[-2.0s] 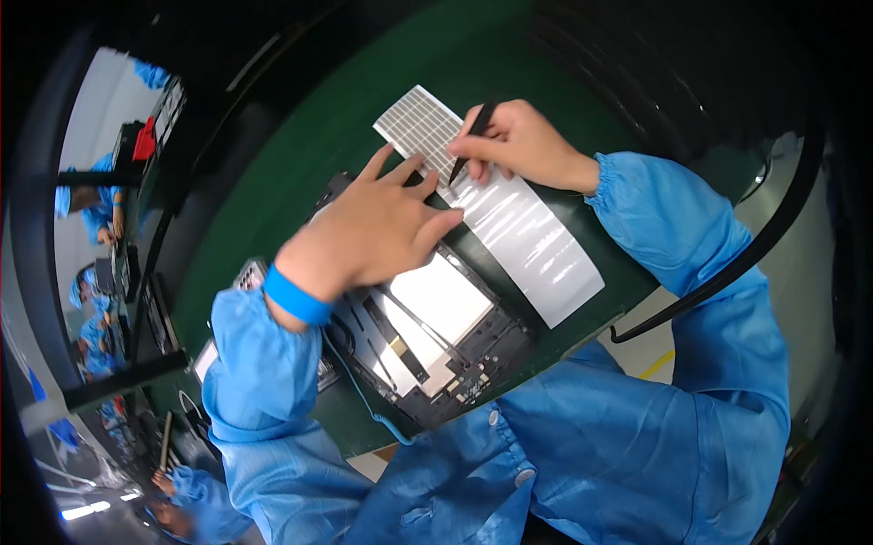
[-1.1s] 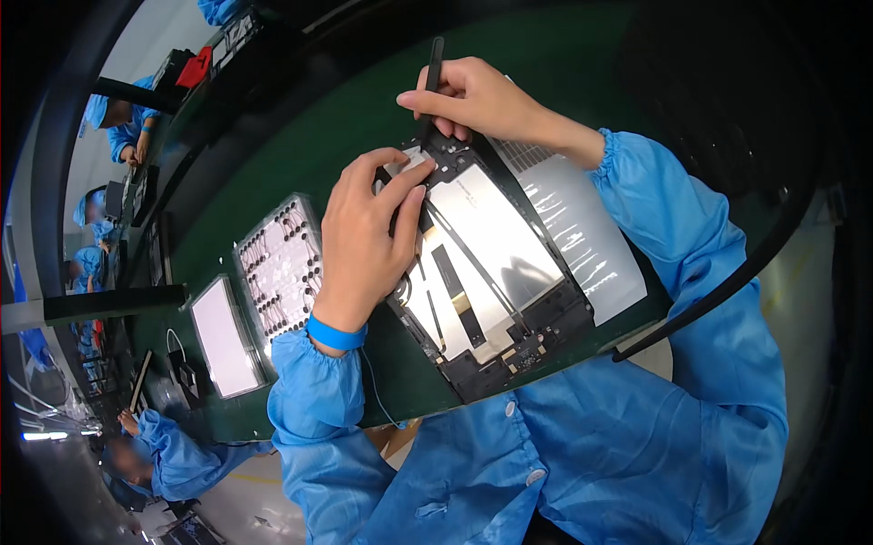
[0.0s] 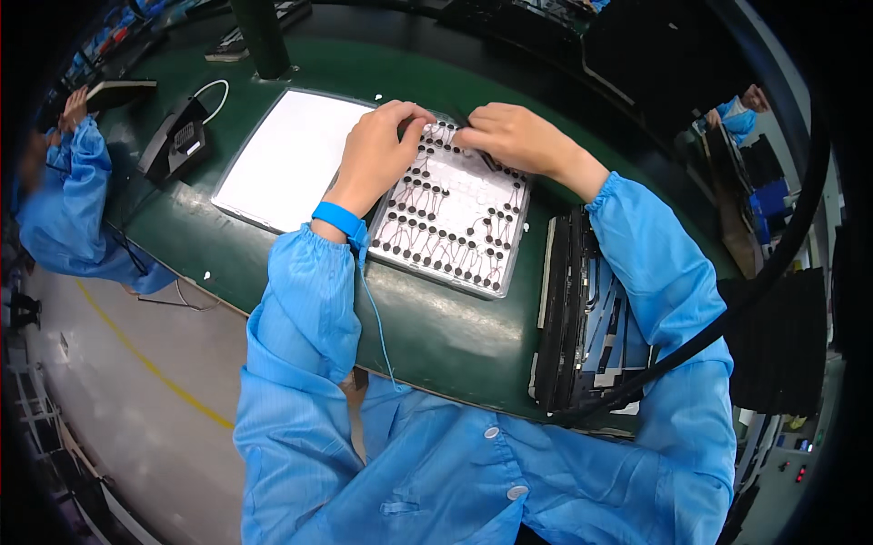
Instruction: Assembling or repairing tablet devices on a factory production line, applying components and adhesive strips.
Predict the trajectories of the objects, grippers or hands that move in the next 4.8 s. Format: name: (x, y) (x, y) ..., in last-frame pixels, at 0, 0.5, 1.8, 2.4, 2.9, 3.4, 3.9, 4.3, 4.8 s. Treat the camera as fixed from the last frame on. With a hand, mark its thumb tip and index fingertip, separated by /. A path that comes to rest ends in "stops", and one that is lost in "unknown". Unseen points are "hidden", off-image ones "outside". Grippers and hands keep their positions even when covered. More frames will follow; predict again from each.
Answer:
black tweezers: (477, 144) (520, 123) (691, 218) (636, 241) (644, 252) (653, 270) (708, 295) (702, 290) (696, 286)
open tablet assembly: (596, 313) (596, 313) (596, 313) (596, 313) (596, 313) (596, 313) (626, 282) (541, 89) (565, 104)
small round wired component: (436, 132) (472, 142) (657, 203) (625, 250) (627, 253) (633, 259) hidden hidden hidden
left hand: (421, 119)/(426, 119) (471, 150)/(463, 137) (650, 196)/(656, 187) (627, 261)/(625, 253) (630, 256)/(626, 248) (627, 253)/(627, 239) (582, 278)/(547, 209) (580, 285)/(564, 232) (591, 311)/(616, 302)
right hand: (482, 148)/(468, 141) (482, 132)/(494, 117) (673, 206)/(666, 196) (626, 242)/(626, 228) (626, 250)/(634, 238) (636, 269)/(645, 262) (675, 281)/(696, 272) (571, 89)/(575, 87) (690, 267)/(676, 256)

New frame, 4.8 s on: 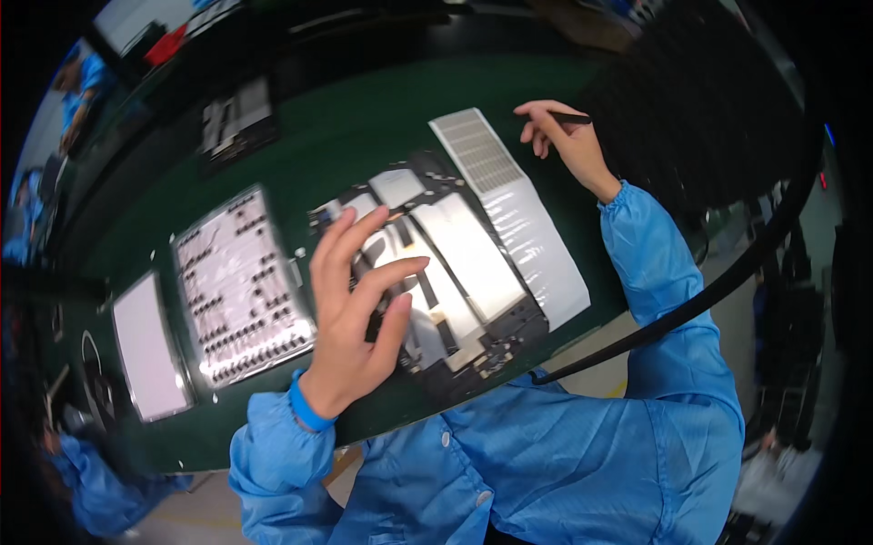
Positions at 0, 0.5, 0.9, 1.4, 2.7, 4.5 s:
black tweezers: (562, 119) (514, 171) (596, 149) (621, 140) (615, 138) (570, 141)
adhesive strip sheet: (513, 211) (529, 221) (568, 161) (607, 130) (576, 165) (515, 205)
left hand: (403, 292)/(420, 260) (488, 207)/(490, 162) (527, 128)/(510, 89) (557, 89)/(538, 49) (519, 129)/(526, 101) (480, 225)/(491, 193)
right hand: (534, 107)/(514, 108) (495, 197)/(491, 156) (573, 123)/(564, 125) (575, 139)/(594, 129) (575, 135)/(595, 125) (559, 130)/(550, 135)

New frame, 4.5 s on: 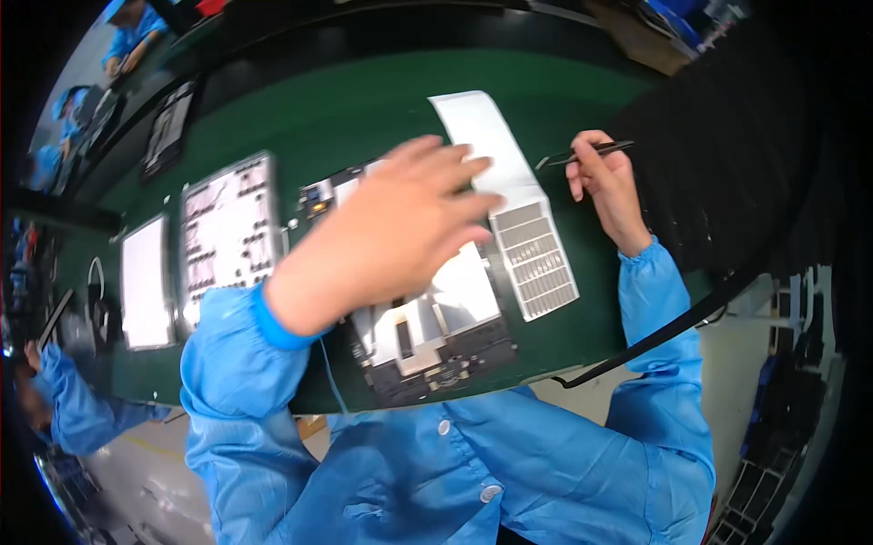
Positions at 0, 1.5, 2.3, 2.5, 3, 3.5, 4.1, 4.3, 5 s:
black tweezers: (587, 153) (562, 180) (450, 116) (442, 118) (468, 104) (238, 176) (230, 170) (236, 160) (222, 162)
left hand: (457, 231)/(478, 197) (502, 258)/(514, 230) (373, 196)/(377, 182) (376, 191)/(382, 175) (391, 212)/(402, 184) (198, 222)/(198, 214) (214, 214)/(209, 208) (215, 226)/(209, 221) (218, 221)/(205, 214)
right hand: (575, 139)/(566, 142) (557, 182)/(546, 181) (437, 119)/(431, 134) (423, 119)/(422, 134) (436, 116)/(428, 107) (237, 185)/(222, 185) (225, 205)/(218, 184) (229, 201)/(223, 177) (208, 201)/(207, 178)

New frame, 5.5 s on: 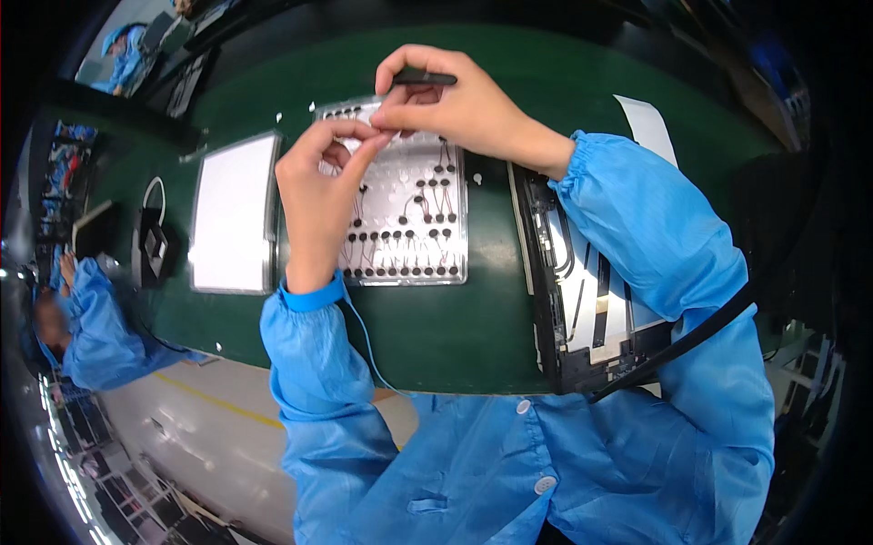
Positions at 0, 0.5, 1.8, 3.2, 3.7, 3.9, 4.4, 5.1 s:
black tweezers: (423, 79) (483, 62) (641, 162) (549, 8) (713, 201) (708, 209) stops
small round wired component: (382, 131) (438, 111) (621, 181) hidden hidden hidden hidden hidden
left hand: (380, 142)/(369, 135) (425, 124)/(413, 110) (620, 194)/(616, 184) (588, 242)/(591, 206) (640, 285)/(670, 280) (656, 290)/(671, 255) (657, 292)/(675, 255) (656, 273)/(666, 251)
right hand: (384, 118)/(384, 95) (437, 94)/(446, 72) (619, 182)/(624, 138) outside (706, 190)/(695, 190) (701, 207)/(693, 204) (704, 208)/(694, 208) (705, 200)/(695, 200)

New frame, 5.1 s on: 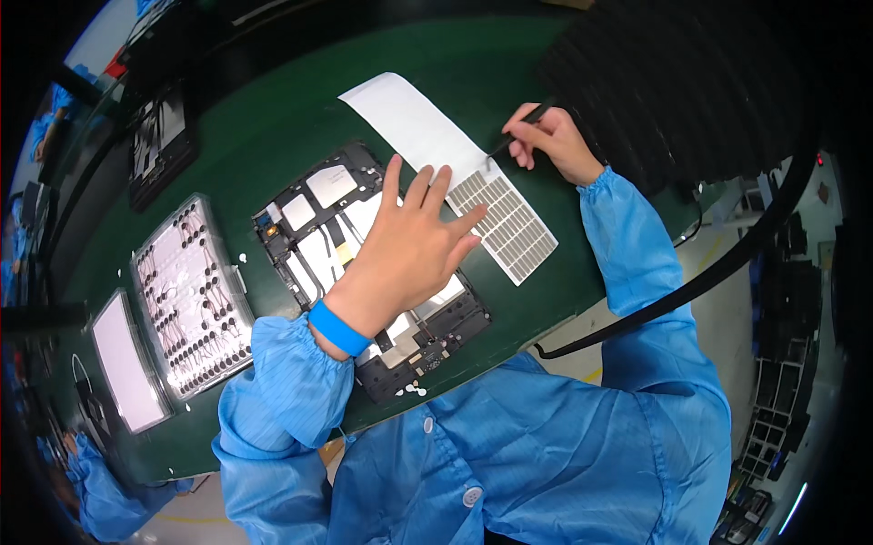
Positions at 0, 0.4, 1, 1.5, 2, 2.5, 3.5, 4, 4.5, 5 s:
black tweezers: (521, 127) (346, 121) (331, 130) (519, 130) (516, 122) (388, 118) (233, 194) (214, 204) (177, 195) (173, 210)
open tablet assembly: (366, 270) (380, 277) stops
left hand: (474, 234)/(482, 203) (295, 241)/(274, 206) (304, 248)/(306, 219) (462, 244)/(481, 207) (465, 245)/(489, 211) (347, 217)/(333, 179) (204, 277)/(199, 246) (172, 274)/(174, 271) stops
right hand: (511, 123)/(502, 128) (329, 136)/(334, 147) (310, 143)/(317, 148) (506, 133)/(496, 135) (506, 117)/(493, 126) (365, 120)/(370, 135) (215, 212)/(206, 203) (211, 204)/(189, 217) (175, 240)/(167, 225) (166, 251)/(160, 231)

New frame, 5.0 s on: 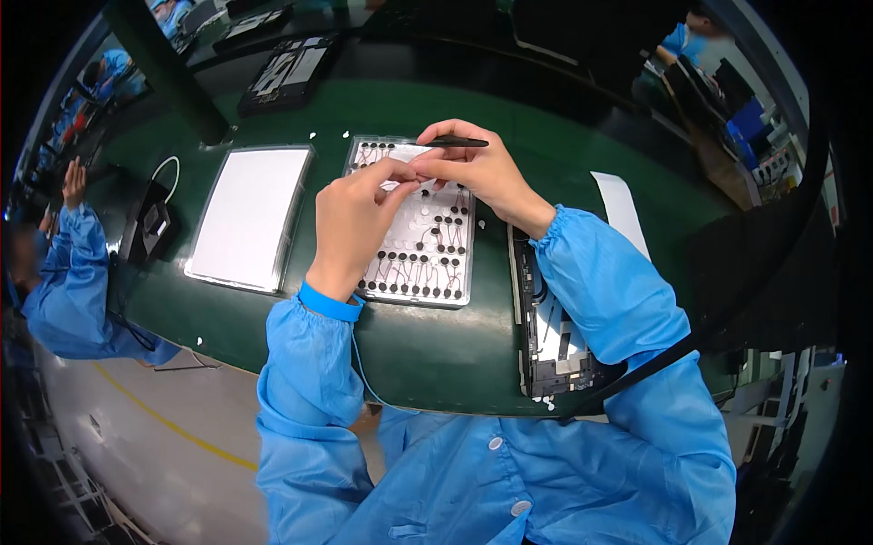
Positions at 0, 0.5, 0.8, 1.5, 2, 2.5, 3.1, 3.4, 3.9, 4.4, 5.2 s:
black tweezers: (454, 142) (483, 134) (593, 151) (603, 216) (601, 219) (598, 218) (649, 272) hidden hidden hidden hidden
open tablet assembly: (562, 316) (562, 316) (562, 316) (562, 316) (562, 316) (562, 316) (589, 278) (560, 121) (394, 78) (359, 67) (359, 67)
small round wired component: (416, 176) (438, 168) (538, 155) (585, 228) (585, 241) (580, 238) hidden hidden hidden hidden hidden
left hand: (416, 185)/(409, 178) (426, 184)/(423, 174) (530, 157)/(534, 136) (589, 228)/(587, 222) (586, 248)/(581, 242) (583, 242)/(577, 234) (565, 263)/(533, 206) (546, 245)/(516, 207) (555, 282)/(557, 269) (564, 295)/(569, 291) (565, 297)/(570, 299)
right hand: (422, 163)/(420, 143) (449, 153)/(450, 132) (567, 157)/(553, 134) (584, 235)/(593, 206) (582, 237)/(587, 205) (581, 236)/(585, 203) (623, 273)/(643, 263) (601, 108)/(611, 107) (437, 75)/(451, 52) (449, 28)/(419, 5) (464, 32)/outside

